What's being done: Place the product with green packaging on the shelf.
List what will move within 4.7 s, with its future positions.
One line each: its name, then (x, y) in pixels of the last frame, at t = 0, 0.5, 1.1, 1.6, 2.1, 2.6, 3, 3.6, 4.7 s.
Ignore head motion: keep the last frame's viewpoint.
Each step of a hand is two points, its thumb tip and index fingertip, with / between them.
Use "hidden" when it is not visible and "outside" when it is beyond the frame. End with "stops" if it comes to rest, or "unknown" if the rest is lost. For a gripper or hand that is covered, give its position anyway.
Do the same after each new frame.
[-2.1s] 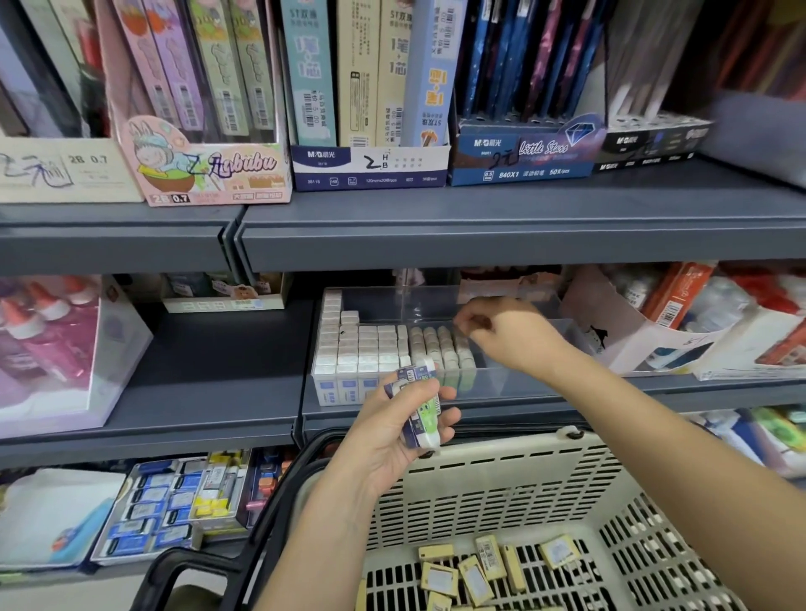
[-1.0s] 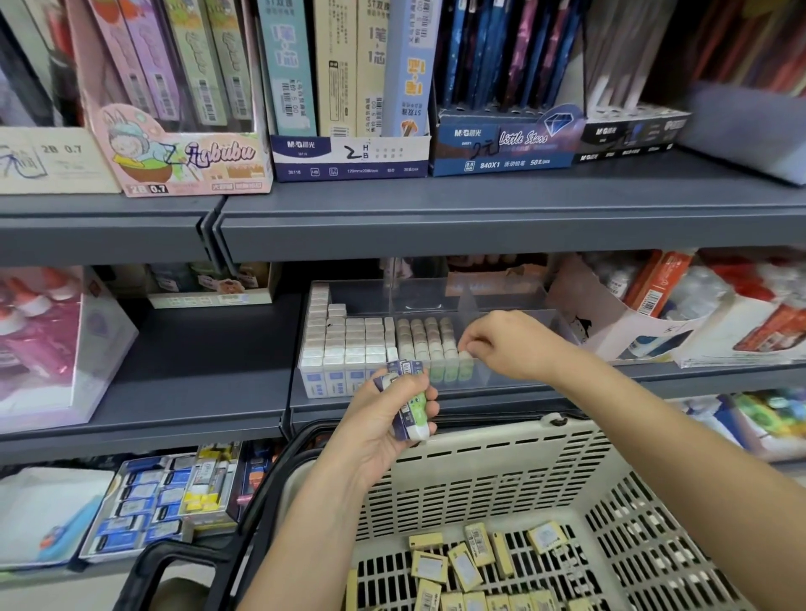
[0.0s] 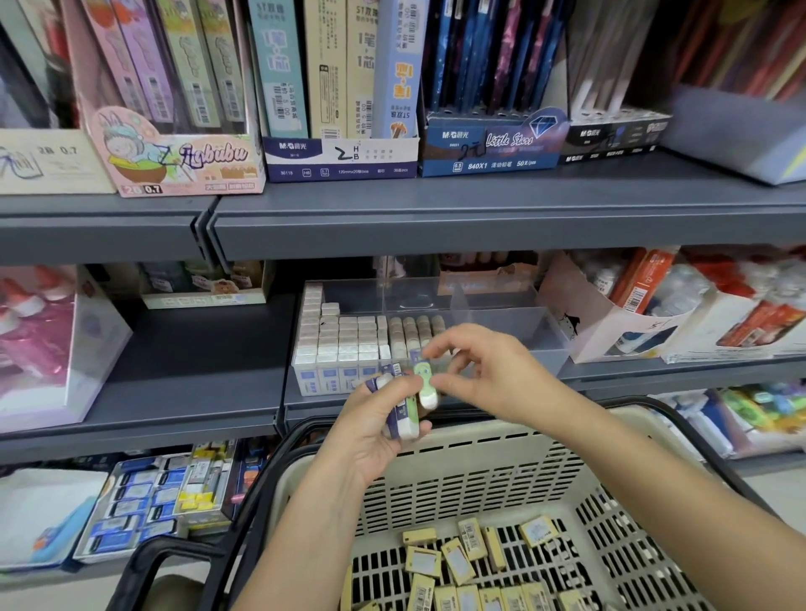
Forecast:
green and navy eraser: (426, 384) (449, 324) (456, 346) (457, 345) (458, 343) (458, 343) hidden hidden hidden
green and navy eraser: (405, 409) (404, 402) (416, 394) (410, 386) (462, 306) (463, 322) (455, 337) hidden hidden
green and navy eraser: hidden hidden (396, 405) (393, 403) (393, 396) (416, 390) (420, 374) (431, 386) hidden
left hand: (427, 385)/(421, 380) (416, 369)/(422, 370) (422, 374)/(423, 367) (413, 365)/(415, 366) (404, 359)/(409, 363) (418, 365)/(420, 364) (418, 368)/(415, 361) (431, 380)/(425, 369) (413, 362)/(410, 355)
right hand: (427, 386)/(418, 359) (471, 316)/(465, 307) (454, 331)/(449, 341) (415, 403)/(420, 369) (481, 305)/(477, 303) (472, 305)/(467, 305) (453, 325)/(449, 334) (426, 365)/(432, 366) (425, 340)/(428, 333)

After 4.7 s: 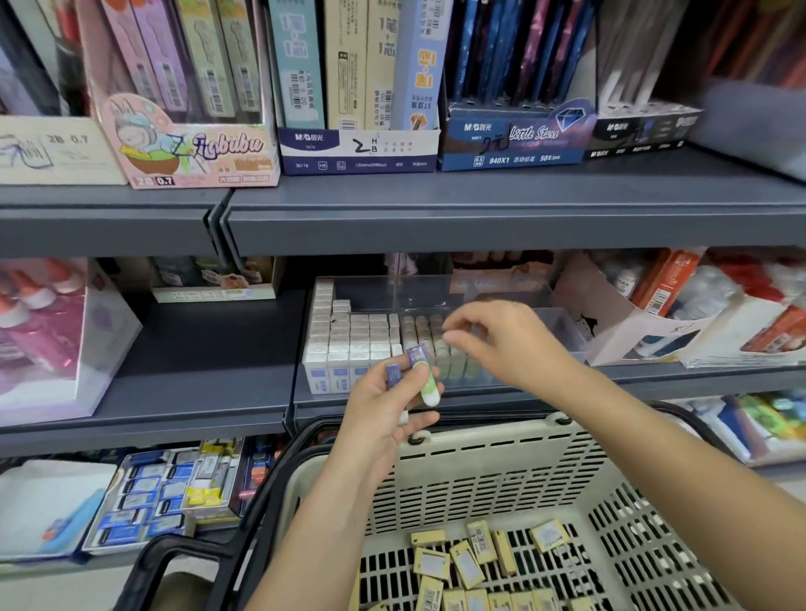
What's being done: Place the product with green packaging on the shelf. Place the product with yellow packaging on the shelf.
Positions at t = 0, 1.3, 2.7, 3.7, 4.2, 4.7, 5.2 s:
green and navy eraser: (423, 375) (464, 320) hidden hidden hidden hidden hidden
green and navy eraser: (395, 384) (414, 374) (502, 338) (488, 362) stops
left hand: (428, 363)/(424, 355) (421, 365)/(429, 346) (423, 374)/(430, 368) (511, 570)/(512, 576) outside outside outside
right hand: (440, 340)/(443, 333) (465, 310)/(461, 306) (502, 327)/(501, 327) outside outside outside/(641, 609) outside

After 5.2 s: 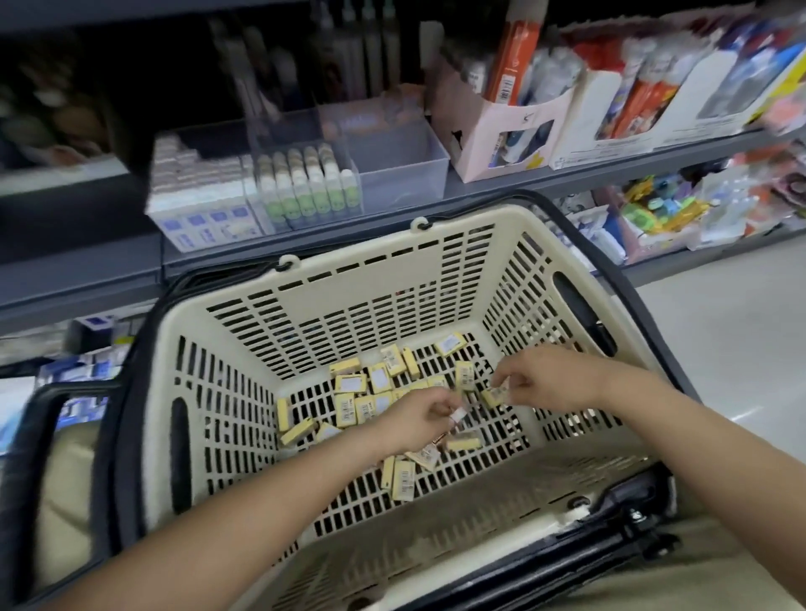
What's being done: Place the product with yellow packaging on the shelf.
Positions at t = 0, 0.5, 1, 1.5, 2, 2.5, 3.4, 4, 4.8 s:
green and navy eraser: (457, 413) (417, 317) (348, 136) (344, 160) hidden hidden hidden hidden hidden
yellow eraser: hidden (460, 374) (460, 374) (460, 374) (460, 374) (462, 373) (462, 374) (451, 370) (439, 386)
yellow eraser: hidden hidden hidden hidden hidden hidden (400, 372) (386, 356) (371, 362)
left hand: (452, 420)/(464, 408) (414, 313)/(424, 302) (298, 222)/(284, 188) (294, 220)/(281, 185) (304, 224)/(309, 207) (408, 362)/(413, 358) (403, 378)/(402, 376) (389, 361)/(395, 363) (390, 374)/(392, 359)
right hand: (495, 393)/(481, 381) (422, 309)/(416, 303) (344, 120)/(350, 123) (334, 150)/(342, 153) (376, 176)/(362, 166) (458, 392)/(480, 389) (461, 381)/(464, 362) (451, 368)/(452, 361) (443, 398)/(436, 371)

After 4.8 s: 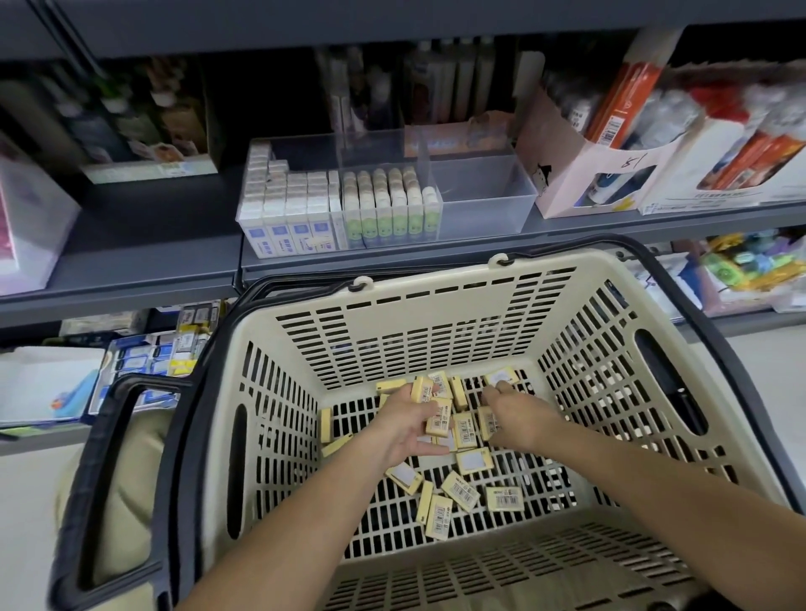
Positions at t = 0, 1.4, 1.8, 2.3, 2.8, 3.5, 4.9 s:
yellow eraser: (486, 422) (451, 215) stops
yellow eraser: (438, 417) (410, 220) (438, 186) (452, 203) stops
yellow eraser: (423, 389) (386, 206) (381, 204) (408, 215) (417, 218) (449, 198) (451, 192)
left hand: (442, 405)/(444, 389) (405, 210)/(411, 188) (395, 201)/(400, 196) (415, 226)/(416, 198) (427, 233)/(426, 204) (420, 253)/(412, 239) (440, 406)/(428, 386)
right hand: (490, 437)/(485, 406) (445, 175)/(444, 190) (454, 178)/(450, 168) (465, 184)/(451, 199) (421, 200)/(414, 199) (456, 187)/(443, 190) (475, 401)/(475, 395)

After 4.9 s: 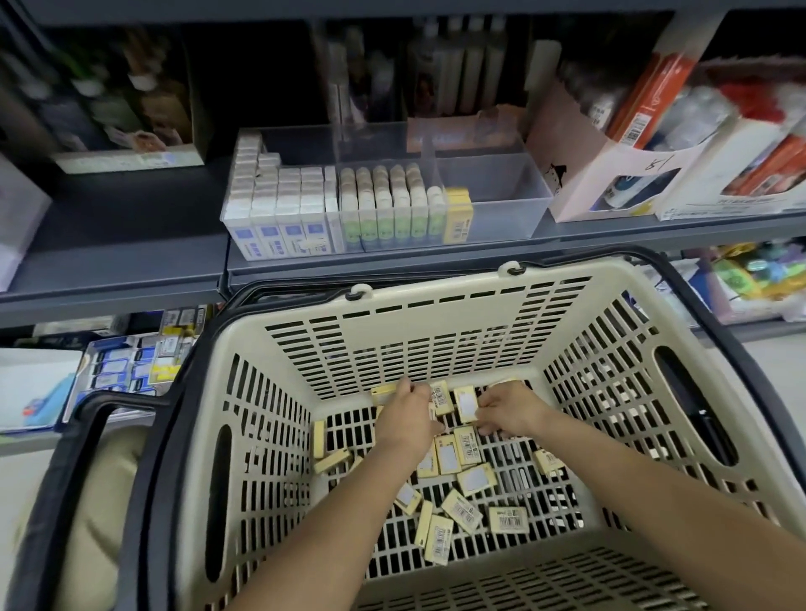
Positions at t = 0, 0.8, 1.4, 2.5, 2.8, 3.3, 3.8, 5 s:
yellow eraser: hidden hidden hidden (469, 382) (489, 261) (455, 175) hidden hidden
yellow eraser: hidden hidden (438, 395) (450, 371) (450, 252) (429, 222) (431, 226) (452, 183)
yellow eraser: (466, 403) (422, 407) (404, 413) (430, 367) (417, 246) (396, 209) (398, 210) (404, 209)
yellow eraser: hidden (403, 410) (384, 408) (415, 350) (394, 239) (379, 217) (383, 221) (375, 218)
left hand: (440, 418)/(428, 396) (415, 395)/(438, 396) (412, 396)/(409, 399) (459, 370)/(452, 349) (449, 256)/(432, 228) (426, 221)/(409, 196) (428, 222)/(414, 201) (400, 202)/(391, 191)
right hand: (477, 413)/(477, 406) (424, 428)/(432, 419) (428, 408)/(441, 402) (473, 379)/(467, 370) (494, 261)/(482, 247) (464, 162)/(450, 161) (427, 166)/(429, 189) (458, 164)/(452, 171)

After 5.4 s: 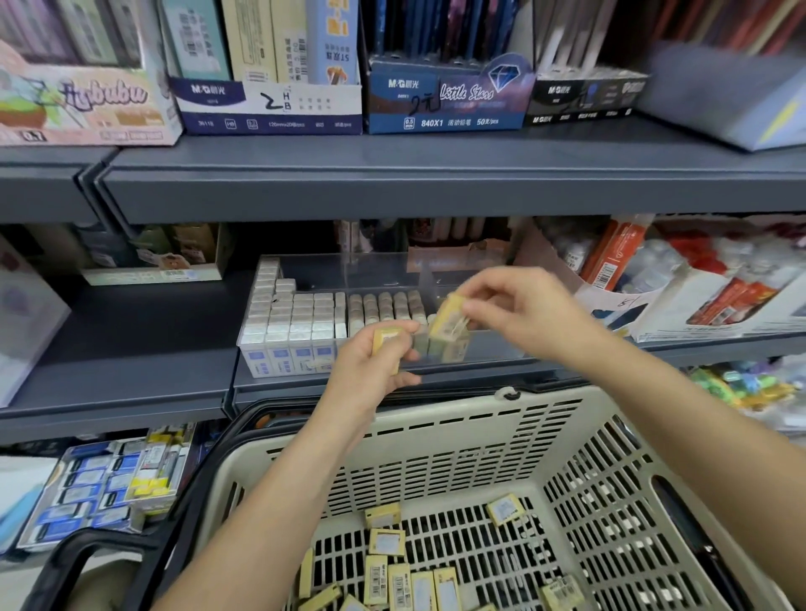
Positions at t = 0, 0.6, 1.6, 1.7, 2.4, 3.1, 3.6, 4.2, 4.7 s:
yellow eraser: (448, 317) (478, 346) stops
yellow eraser: (385, 344) (413, 349) (475, 326) (474, 325) (476, 318) stops
yellow eraser: (375, 578) (375, 578) (375, 578) (375, 578) (375, 578) (386, 597) outside (409, 590) (414, 588)
yellow eraser: (446, 590) (446, 590) (446, 590) (446, 590) (446, 590) (443, 594) (456, 588) stops
left hand: (409, 338)/(421, 328) (415, 352)/(426, 333) (450, 401)/(444, 381) (452, 395)/(448, 383) (391, 529)/(397, 528) (395, 584)/(379, 564) (409, 581)/(402, 566) (434, 562)/(435, 551) (438, 545)/(439, 548)
right hand: (459, 304)/(453, 301) (479, 319)/(471, 329) (483, 309)/(468, 315) (484, 308)/(467, 315) (444, 577)/(441, 556) outside/(420, 562) (441, 568)/(458, 584) (436, 550)/(449, 568) (431, 545)/(439, 560)

